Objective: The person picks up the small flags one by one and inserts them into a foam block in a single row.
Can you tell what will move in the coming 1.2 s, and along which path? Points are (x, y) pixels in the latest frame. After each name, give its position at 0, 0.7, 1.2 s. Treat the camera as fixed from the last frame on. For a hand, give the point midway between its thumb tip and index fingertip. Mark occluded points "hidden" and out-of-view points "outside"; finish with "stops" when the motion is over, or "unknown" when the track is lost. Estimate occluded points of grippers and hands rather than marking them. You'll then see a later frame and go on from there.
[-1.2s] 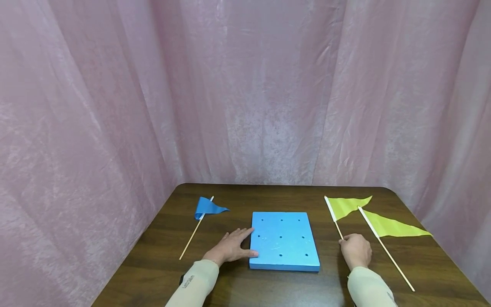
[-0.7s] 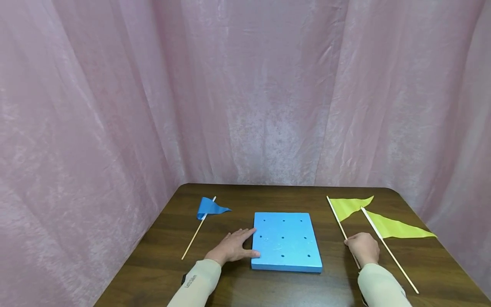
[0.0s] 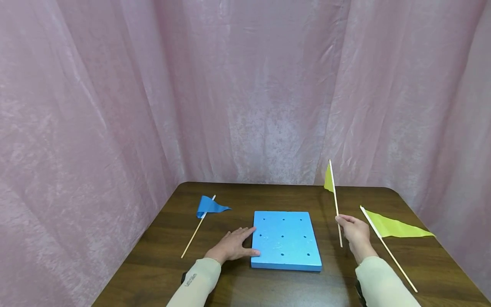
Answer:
yellow pennant flag on a stick: (334, 190) (325, 174) (318, 176)
right hand: (334, 217) (317, 205) (310, 208)

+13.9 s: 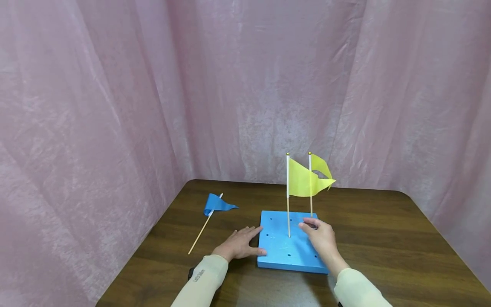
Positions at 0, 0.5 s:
right hand: (300, 221) (314, 227)

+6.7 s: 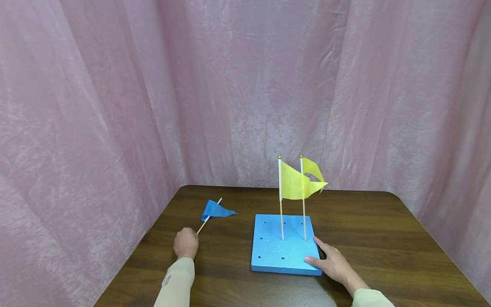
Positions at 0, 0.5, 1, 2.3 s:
blue pennant flag on a stick: (208, 217) (212, 207) (216, 198) (240, 185)
left hand: (194, 236) (205, 224) (218, 218) (243, 207)

